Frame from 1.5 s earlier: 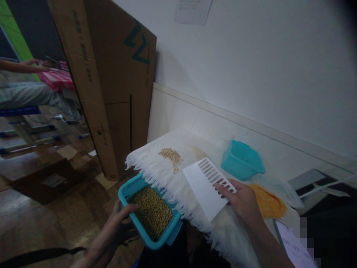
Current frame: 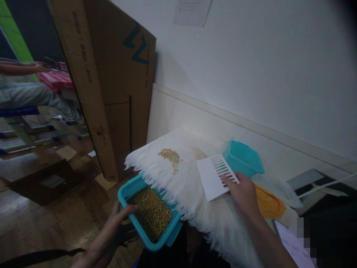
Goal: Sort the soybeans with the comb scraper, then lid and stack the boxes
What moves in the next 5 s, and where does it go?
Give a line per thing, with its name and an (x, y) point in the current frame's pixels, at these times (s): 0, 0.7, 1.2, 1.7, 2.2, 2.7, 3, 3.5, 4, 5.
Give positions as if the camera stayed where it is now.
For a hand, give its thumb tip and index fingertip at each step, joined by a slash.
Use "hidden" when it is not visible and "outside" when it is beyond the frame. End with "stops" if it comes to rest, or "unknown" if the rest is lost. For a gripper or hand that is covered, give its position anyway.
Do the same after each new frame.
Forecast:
white comb scraper: (216, 177) (188, 174) (195, 176) (197, 181) (217, 178) (202, 163) (198, 169) (199, 175) (205, 182) (202, 183)
left hand: (141, 201)/(134, 195) (141, 201)/(134, 197) (143, 202)/(133, 197) (143, 202)/(133, 197) (145, 205)/(135, 195) (144, 202)/(134, 196) (143, 201)/(134, 198) (143, 201)/(135, 197) (145, 203)/(136, 198) (147, 204)/(138, 199)
right hand: (221, 174)/(224, 176) (194, 171)/(196, 173) (200, 173)/(203, 174) (205, 177)/(207, 179) (223, 174)/(225, 176) (207, 165)/(204, 165) (204, 169)/(200, 169) (209, 180)/(203, 180) (215, 187)/(208, 187) (214, 188)/(207, 188)

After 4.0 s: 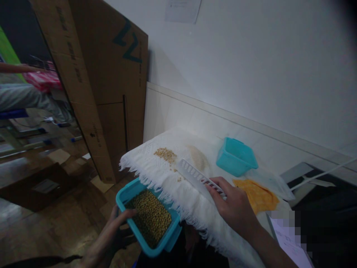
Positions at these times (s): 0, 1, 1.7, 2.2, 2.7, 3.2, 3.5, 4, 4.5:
white comb scraper: (200, 180) (198, 181) (193, 180) (197, 189) (207, 198) (201, 201) (199, 206) (198, 186) (197, 178)
right hand: (210, 185)/(203, 185) (209, 185)/(202, 186) (205, 185)/(199, 187) (209, 192)/(201, 194) (223, 200)/(213, 203) (219, 203)/(207, 205) (214, 210)/(202, 210) (210, 193)/(200, 190) (207, 182)/(199, 180)

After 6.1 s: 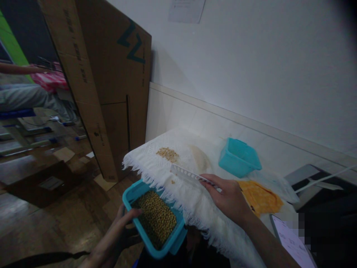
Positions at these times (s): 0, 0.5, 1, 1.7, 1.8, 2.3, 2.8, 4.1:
white comb scraper: (193, 177) (201, 190) (193, 204) (185, 166) (186, 164) (183, 169) (183, 175) (157, 179)
teal box of soybeans: (155, 217) (154, 217) (152, 214) (151, 213) (151, 213) (151, 213) (150, 212) (141, 200)
left hand: (145, 204)/(137, 199) (146, 206)/(138, 201) (144, 204)/(136, 198) (143, 202)/(135, 198) (143, 202)/(135, 198) (141, 201)/(134, 197) (141, 202)/(134, 198) (131, 196)/(126, 191)
right hand: (205, 180)/(195, 179) (213, 193)/(202, 193) (207, 204)/(196, 202) (195, 170)/(187, 166) (194, 169)/(187, 165) (194, 173)/(185, 171) (192, 179)/(184, 176) (168, 185)/(158, 182)

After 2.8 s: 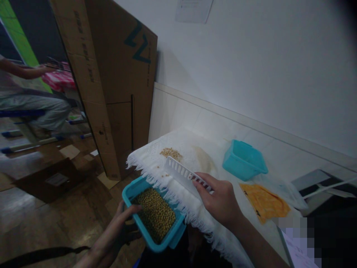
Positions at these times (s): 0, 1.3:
white comb scraper: (187, 176) (162, 179)
teal box of soybeans: (153, 212) (144, 200)
left hand: (145, 201)/(137, 197) (135, 195)/(129, 190)
right hand: (197, 180)/(188, 177) (172, 186)/(162, 182)

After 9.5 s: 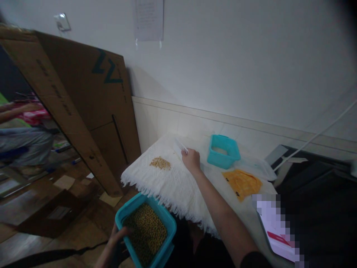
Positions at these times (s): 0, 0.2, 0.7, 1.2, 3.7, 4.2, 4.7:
white comb scraper: (181, 148) (177, 148) (178, 148) (176, 153) (186, 172) (186, 175) (185, 176)
right hand: (184, 152)/(183, 154) (180, 152)/(179, 154) (181, 153)/(180, 155) (180, 156)/(179, 159) (190, 179)/(193, 180) (190, 181)/(193, 183) (189, 181)/(192, 182)

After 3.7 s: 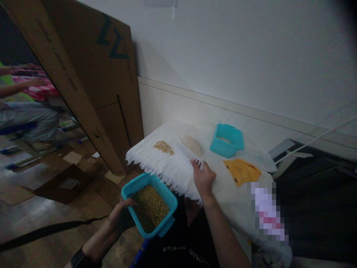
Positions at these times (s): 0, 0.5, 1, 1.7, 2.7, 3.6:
white comb scraper: (189, 156) (189, 158) (187, 158) (180, 158) (168, 159) (174, 159)
teal box of soybeans: hidden (149, 203) (149, 202) (149, 201) (147, 195) (147, 194)
right hand: (192, 161)/(194, 163) (192, 163)/(194, 166) (191, 162)/(193, 165) (184, 164)/(185, 164) (174, 164)/(172, 164) (182, 164)/(179, 163)

